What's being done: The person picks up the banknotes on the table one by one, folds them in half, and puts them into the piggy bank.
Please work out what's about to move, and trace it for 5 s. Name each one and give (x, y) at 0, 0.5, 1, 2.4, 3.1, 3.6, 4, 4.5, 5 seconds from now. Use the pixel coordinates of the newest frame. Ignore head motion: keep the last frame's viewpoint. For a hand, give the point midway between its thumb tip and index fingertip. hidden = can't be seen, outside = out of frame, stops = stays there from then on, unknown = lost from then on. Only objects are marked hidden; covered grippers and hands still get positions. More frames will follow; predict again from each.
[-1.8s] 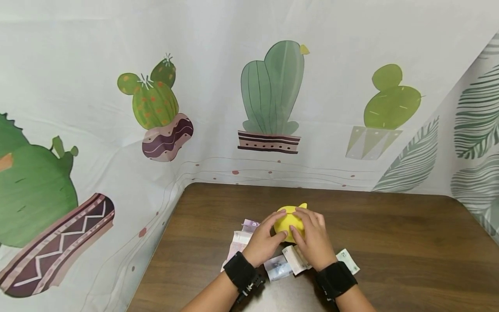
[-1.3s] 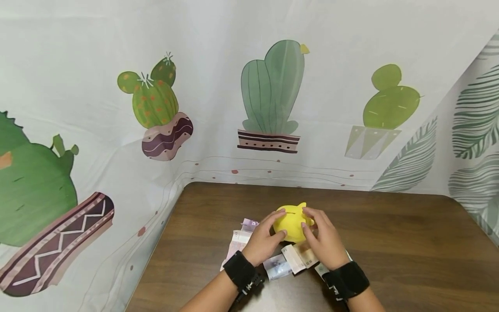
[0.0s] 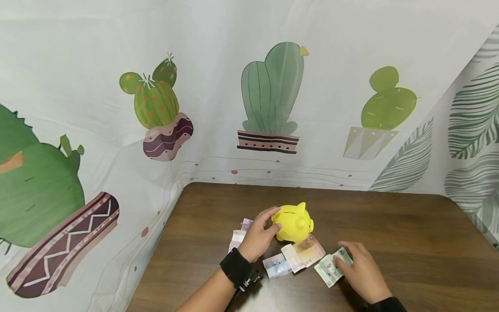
pale green banknote: (332, 267) (329, 270) (327, 279) (321, 259) (315, 243) (310, 241) (304, 247) (305, 250) (309, 248)
left hand: (277, 216) (276, 215) (276, 215) (279, 218) (288, 225) (291, 228) (294, 232) (295, 241) (295, 244)
right hand: (333, 250) (338, 254) (336, 260) (328, 241) (323, 228) (316, 226) (310, 228) stops

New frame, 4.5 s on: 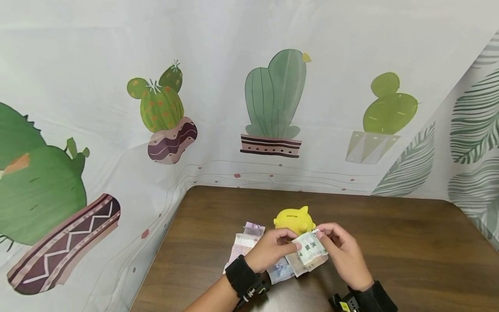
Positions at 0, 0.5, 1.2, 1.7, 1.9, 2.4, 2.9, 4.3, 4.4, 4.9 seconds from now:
pale green banknote: (310, 247) (310, 246) (304, 230) (304, 227) (303, 227) (303, 228) (303, 230) (303, 237) stops
left hand: (297, 245) (298, 247) (292, 233) (291, 231) (291, 231) (293, 233) (294, 233) (292, 237) stops
right hand: (313, 230) (314, 230) (313, 229) (305, 231) (304, 231) (303, 234) (304, 236) (305, 240) (305, 240) (305, 232)

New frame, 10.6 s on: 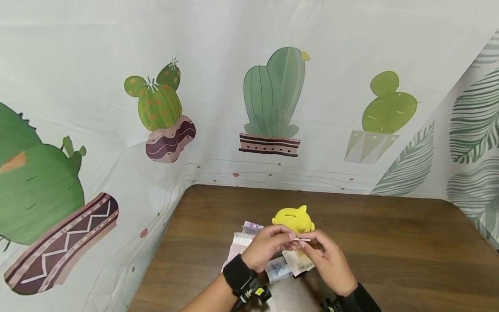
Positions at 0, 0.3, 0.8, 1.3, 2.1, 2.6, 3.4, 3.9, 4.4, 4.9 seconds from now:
pale green banknote: (301, 239) (301, 240) (302, 240) (302, 239) (301, 238) (305, 231) (301, 214) (298, 213) stops
left hand: (292, 236) (292, 237) (292, 237) (293, 239) (288, 231) (285, 225) unknown
right hand: (295, 240) (296, 239) (296, 241) (297, 240) (298, 238) (303, 231) (300, 214) (296, 212) stops

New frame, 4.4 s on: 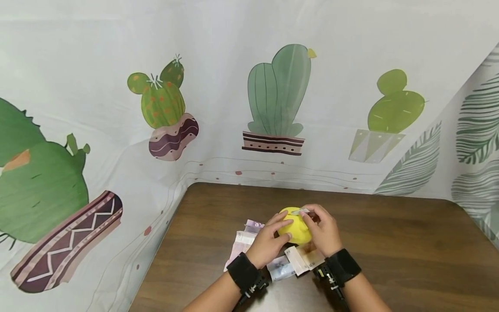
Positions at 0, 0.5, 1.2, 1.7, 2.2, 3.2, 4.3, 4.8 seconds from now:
left hand: (289, 226) (289, 226) (289, 226) (289, 226) (288, 226) (288, 226) (281, 220) (280, 220)
right hand: (297, 211) (299, 210) (296, 211) (293, 210) (294, 211) (291, 212) (292, 219) (291, 220)

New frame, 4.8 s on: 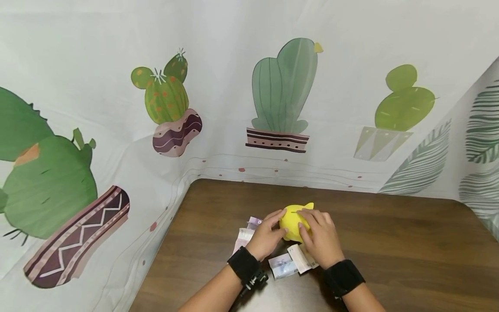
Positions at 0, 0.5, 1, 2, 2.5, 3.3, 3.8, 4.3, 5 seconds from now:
purple banknote: (254, 224) (254, 224) (254, 224) (254, 224) (254, 224) (263, 225) (265, 226) (262, 221) (272, 209)
left hand: (283, 218) (283, 218) (283, 218) (280, 212) (267, 204) (258, 222) (257, 227) (254, 218) (260, 207)
right hand: (295, 218) (295, 218) (296, 218) (301, 216) (306, 211) (308, 212) (307, 215) stops

